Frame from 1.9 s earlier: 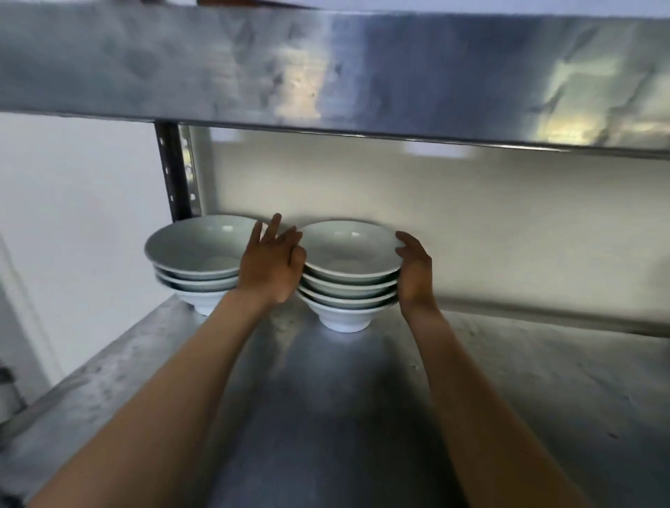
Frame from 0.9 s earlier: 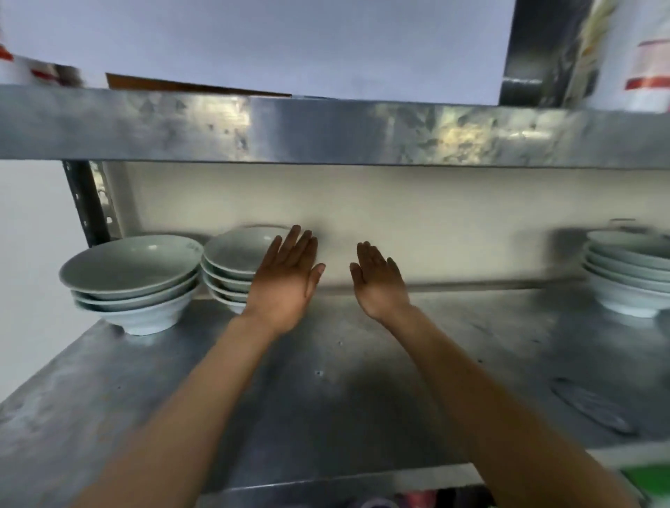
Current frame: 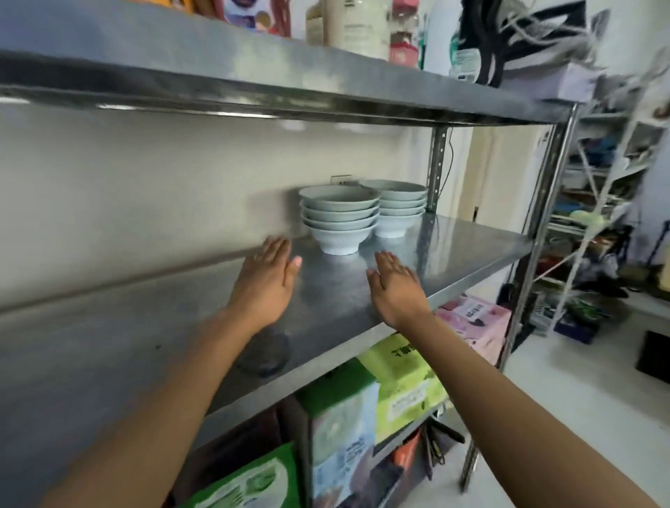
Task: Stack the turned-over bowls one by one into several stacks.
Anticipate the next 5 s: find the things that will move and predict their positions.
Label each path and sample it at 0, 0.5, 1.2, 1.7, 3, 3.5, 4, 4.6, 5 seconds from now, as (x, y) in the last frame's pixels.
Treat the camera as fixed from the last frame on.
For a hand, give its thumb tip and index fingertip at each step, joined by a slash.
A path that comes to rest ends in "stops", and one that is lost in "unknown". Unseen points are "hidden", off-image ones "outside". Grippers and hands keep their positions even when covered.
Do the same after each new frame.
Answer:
stack of four pale green bowls: (339, 218) (339, 218) (336, 219) (328, 223) (21, 281) outside outside stops
left hand: (295, 258)/(285, 238) (355, 225)/(332, 215) (324, 204)/(310, 193) (318, 196)/(307, 194) outside outside outside (242, 249)/(220, 236) (341, 220)/(319, 211)
right hand: (372, 269)/(378, 251) (400, 222)/(398, 215) (379, 194)/(370, 196) (369, 192)/(362, 192) (85, 224)/(68, 231) (61, 226)/(41, 227) (63, 216)/(57, 237) (262, 241)/(262, 230) (364, 198)/(359, 192)

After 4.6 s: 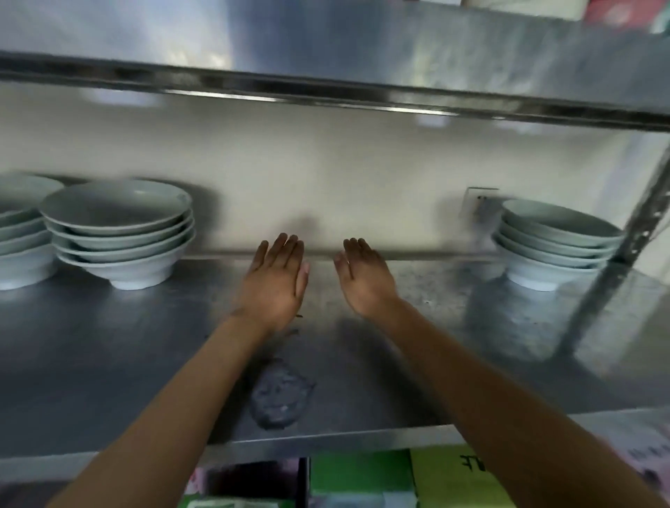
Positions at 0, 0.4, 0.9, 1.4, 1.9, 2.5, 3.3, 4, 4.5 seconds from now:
stack of four pale green bowls: (553, 244) (553, 244) (553, 244) (541, 243) (544, 243) (544, 243) (533, 242) (498, 241) (470, 240)
left hand: (307, 264)/(299, 241) (443, 256)/(422, 235) (557, 228)/(544, 214) (520, 213)/(512, 199) (514, 218)/(526, 204) (515, 218)/(519, 211) (504, 216)/(505, 211) (465, 216)/(468, 208) (439, 217)/(442, 208)
right hand: (341, 256)/(350, 242) (492, 232)/(490, 221) (615, 218)/(607, 215) (604, 225)/(583, 220) (610, 225)/(594, 212) (596, 227)/(583, 211) (583, 227)/(571, 211) (548, 228)/(539, 209) (519, 225)/(508, 207)

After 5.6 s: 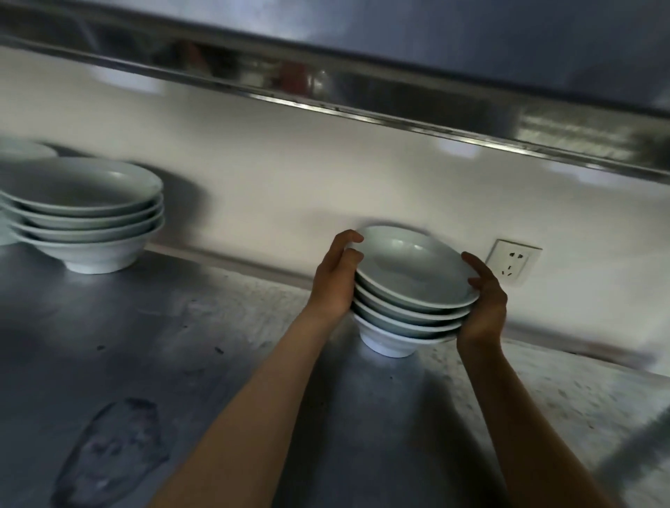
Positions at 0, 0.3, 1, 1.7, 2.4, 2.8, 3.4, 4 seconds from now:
stack of four pale green bowls: (409, 291) (374, 283) (278, 265) (227, 250) (210, 245) (209, 246) (206, 240) (206, 240)
left hand: (362, 258)/(368, 243) (326, 252)/(334, 237) (223, 234)/(231, 223) (150, 217)/(165, 200) (128, 212)/(146, 203) (130, 216)/(148, 211) (123, 212)/(145, 192) (50, 223)/(86, 196)
right hand: (470, 282)/(462, 255) (434, 273)/(429, 246) (338, 249)/(330, 224) (284, 229)/(274, 208) (269, 221)/(255, 205) (262, 222)/(253, 204) (281, 227)/(280, 220) (135, 236)/(164, 222)

